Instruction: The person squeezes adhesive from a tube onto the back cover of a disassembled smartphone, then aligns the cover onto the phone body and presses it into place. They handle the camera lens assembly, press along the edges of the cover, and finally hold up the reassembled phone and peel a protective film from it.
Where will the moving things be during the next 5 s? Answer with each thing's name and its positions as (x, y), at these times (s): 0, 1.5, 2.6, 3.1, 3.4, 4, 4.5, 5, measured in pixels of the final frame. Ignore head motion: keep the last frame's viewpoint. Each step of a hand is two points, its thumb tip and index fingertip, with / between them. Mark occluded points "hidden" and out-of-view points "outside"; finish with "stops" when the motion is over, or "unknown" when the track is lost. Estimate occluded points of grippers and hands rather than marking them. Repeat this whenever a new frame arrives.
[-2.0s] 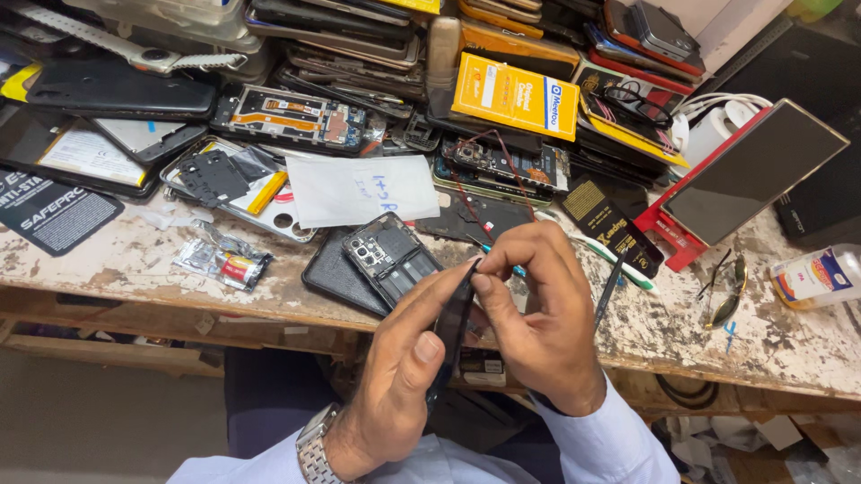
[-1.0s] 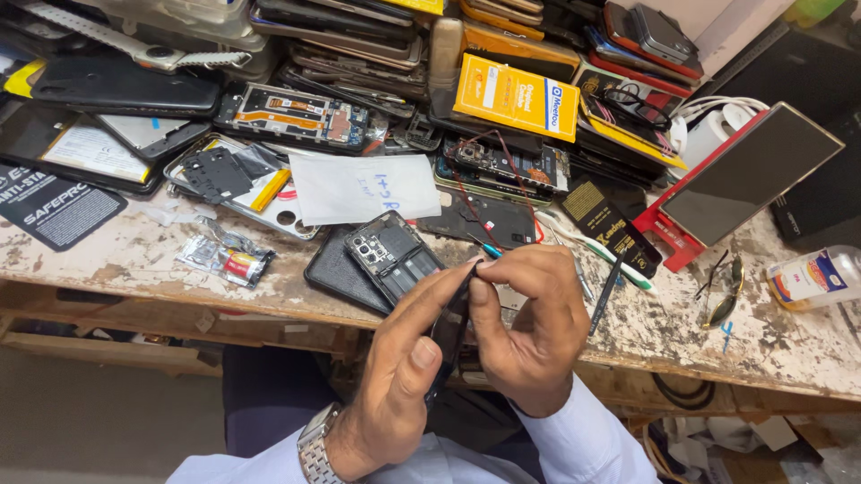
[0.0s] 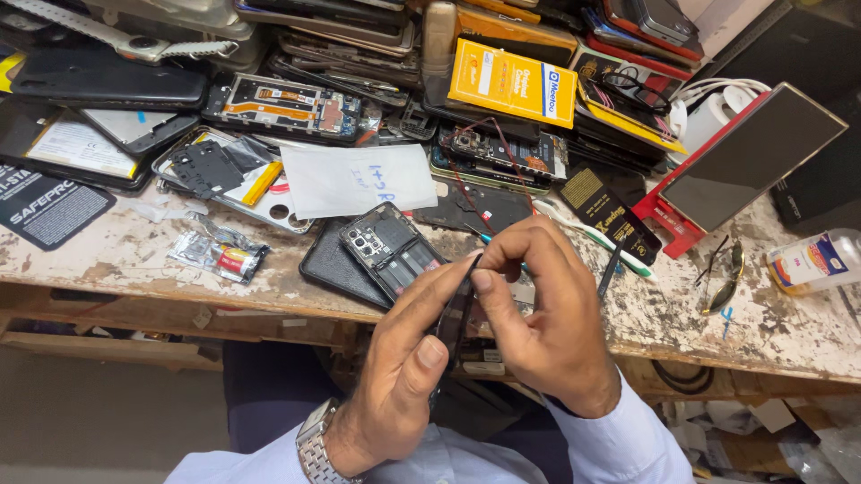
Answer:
black phone back cover: (453, 323) (392, 291) (434, 345) (420, 349) (423, 353) (424, 380) (426, 388) (427, 389)
small blue protective film: hidden (416, 350) (491, 305) (443, 288) (445, 291) (452, 300) (454, 306) (457, 306)
long blue protective film: hidden (384, 263) (408, 360) (413, 372) (416, 377) (418, 402) stops
left hand: (437, 346)/(471, 257) (302, 213)/(419, 203) (349, 251)/(470, 300) (385, 263)/(474, 301) (390, 265)/(477, 303) (392, 266)/(486, 319) (405, 274)/(482, 339) (405, 276)/(481, 328)
right hand: (481, 275)/(495, 265) (503, 309)/(500, 269) (511, 271)/(492, 257) (472, 287)/(478, 263) (462, 304)/(466, 278) (455, 345)/(432, 323) stops

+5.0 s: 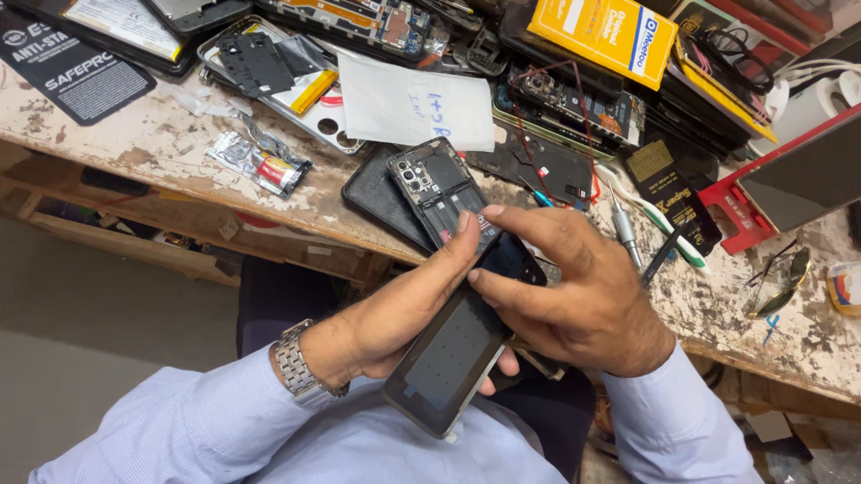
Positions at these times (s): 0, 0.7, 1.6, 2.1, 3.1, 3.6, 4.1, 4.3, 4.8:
black phone back cover: (460, 339) (456, 353) (460, 336) (462, 315) (453, 275) (459, 277) (465, 285) (467, 291) (463, 271)
small blue protective film: (506, 261) hidden (504, 266) (503, 256) (562, 229) (592, 215) stops
long blue protective film: (453, 354) (451, 361) (447, 357) (449, 342) (443, 301) (450, 302) (459, 308) (460, 317) (457, 298)
left hand: (458, 218)/(523, 288) (464, 230)/(515, 339) (494, 298)/(518, 306) (487, 282)/(512, 282) (427, 190)/(516, 216) (431, 191)/(519, 216) (443, 208)/(509, 253) (453, 217)/(508, 257) (428, 190)/(515, 211)
right hand: (498, 302)/(483, 279) (511, 319)/(496, 281) (521, 286)/(520, 277) (523, 260)/(548, 256) (626, 196)/(623, 166) (617, 197)/(619, 182) (515, 239)/(520, 219) (516, 235)/(522, 219) (641, 185)/(651, 208)

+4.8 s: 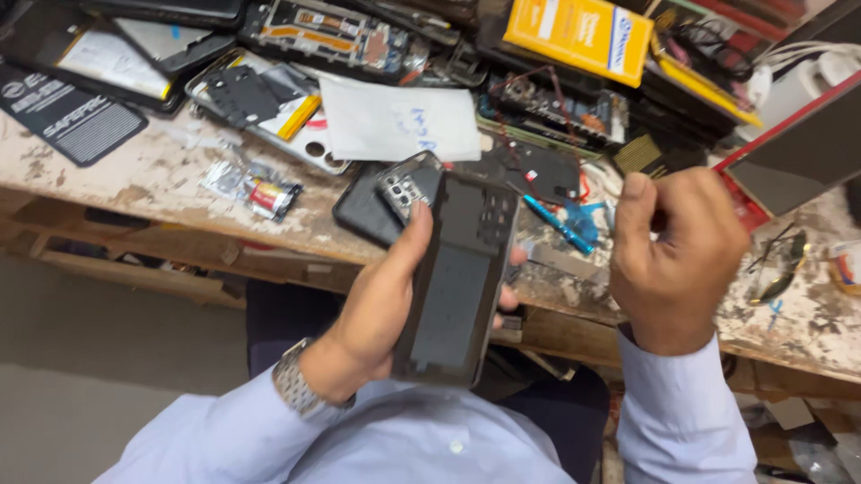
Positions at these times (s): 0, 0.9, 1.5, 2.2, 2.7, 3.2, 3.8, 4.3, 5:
black phone back cover: (455, 280) (412, 215) (460, 332) (457, 321) (466, 316) (467, 321) (472, 319) (471, 320) (484, 313)
long blue protective film: (451, 307) (435, 244) (472, 314) (468, 305) (476, 300) (475, 303) (478, 302) (477, 302) hidden
left hand: (414, 204)/(502, 217) (356, 190)/(450, 156) (437, 256)/(530, 296) (432, 261)/(513, 304) (437, 260)/(515, 287) (439, 263)/(515, 292) (439, 269)/(517, 302) (440, 268)/(515, 294) (479, 295)/(512, 253)
right hand: (622, 183)/(634, 204) (492, 303)/(512, 259) (530, 254)/(518, 227) (524, 277)/(525, 258) (527, 274)/(533, 249) (522, 273)/(520, 255) (520, 271)/(525, 245) (517, 271)/(516, 253) (522, 249)/(531, 227)

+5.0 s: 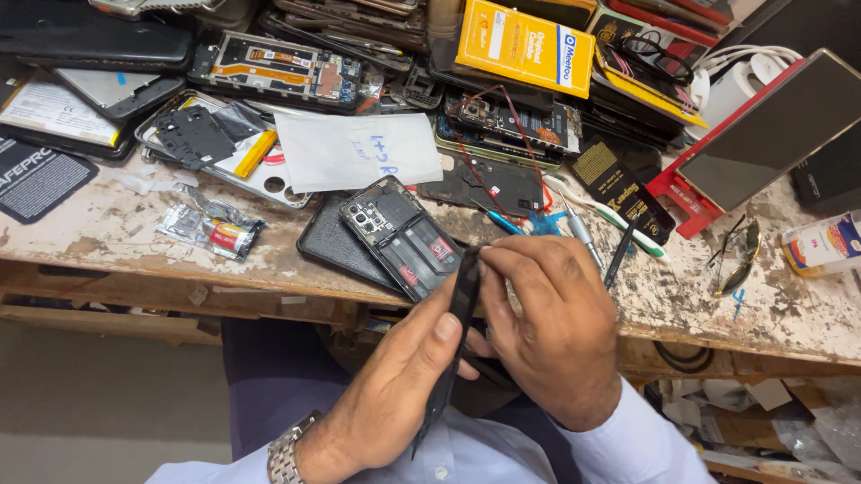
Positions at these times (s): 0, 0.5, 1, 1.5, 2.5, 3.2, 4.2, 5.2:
black phone back cover: (455, 336) (446, 340) (431, 323) (373, 269) (499, 389) (421, 250) (417, 249) (412, 247)
long blue protective film: hidden hidden (426, 343) (485, 276) (569, 178) stops
left hand: (446, 319)/(479, 272) (439, 306)/(473, 266) (394, 279)/(472, 277) (315, 206)/(419, 198) (458, 440)/(462, 279) (286, 237)/(267, 171) (300, 251)/(295, 203) (323, 244)/(312, 200)
right hand: (487, 268)/(491, 247) (483, 277)/(486, 257) (447, 388)/(451, 375) (634, 215)/(645, 200) (508, 437)/(481, 359) (424, 321)/(430, 259) (418, 322)/(424, 255) (422, 312)/(450, 249)

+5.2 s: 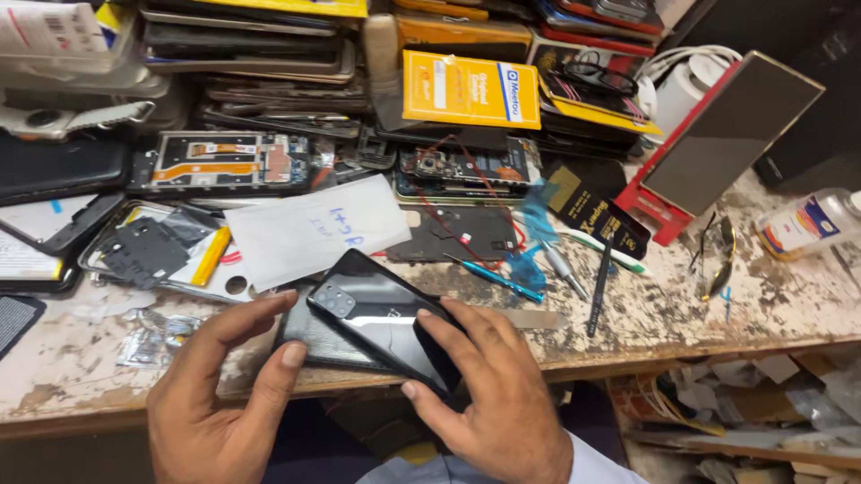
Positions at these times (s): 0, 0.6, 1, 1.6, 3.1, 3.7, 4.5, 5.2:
black phone back cover: (390, 323) (397, 317) (398, 323) (253, 361) (319, 388) (317, 383) (298, 399) (297, 406)
small black camera lens cover: hidden hidden hidden hidden (466, 197) (472, 202) (486, 199) (467, 232)
thin red adhesive frame strip: (467, 202) (467, 202) (467, 202) (467, 202) (428, 185) (433, 242) (445, 239) (432, 251)
left hand: (295, 346)/(276, 301) (307, 314)/(286, 275) (343, 352)/(279, 256) (201, 343)/(284, 265) (308, 344)/(371, 293) (277, 322)/(362, 281) (206, 311)/(363, 278) (212, 319)/(362, 288)
right hand: (412, 389)/(429, 317) (422, 382)/(448, 311) (430, 391)/(471, 315) (464, 251)/(465, 220) (489, 205)/(480, 189) (500, 207)/(494, 198) (508, 206)/(504, 190) (494, 243)/(486, 221)

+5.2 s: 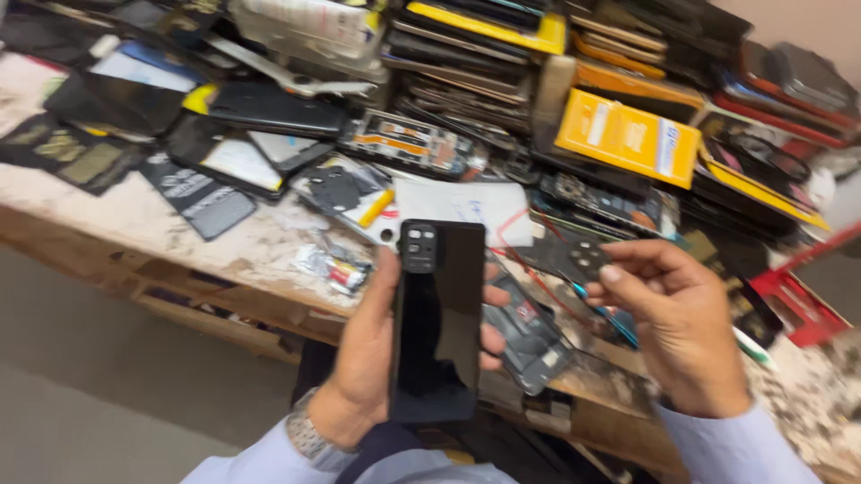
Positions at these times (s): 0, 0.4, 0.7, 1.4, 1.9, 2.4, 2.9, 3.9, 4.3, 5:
black phone back cover: (437, 320) (446, 337) (457, 349) (403, 256) (408, 227) (437, 232) stops
small black camera lens cover: (588, 257) (574, 295) (582, 304) (592, 303) (604, 309) (597, 324) (574, 345) (573, 351) (570, 352) (581, 359)
left hand: (381, 245)/(491, 265) (388, 259)/(502, 282) (399, 269)/(506, 275) (414, 245)/(438, 226) (428, 219)/(413, 155) (501, 280)/(503, 265) (550, 343)/(560, 323) (550, 356)/(556, 341) (552, 365)/(554, 348) (541, 362)/(550, 367)
right hand: (612, 274)/(610, 253) (599, 312)/(599, 291) (589, 328)/(603, 321) (596, 329)/(609, 323) (606, 334)/(623, 328) (601, 344)/(616, 339) (569, 372)/(601, 355) (567, 360)/(576, 346) (567, 367)/(580, 351) (561, 376)/(576, 387)

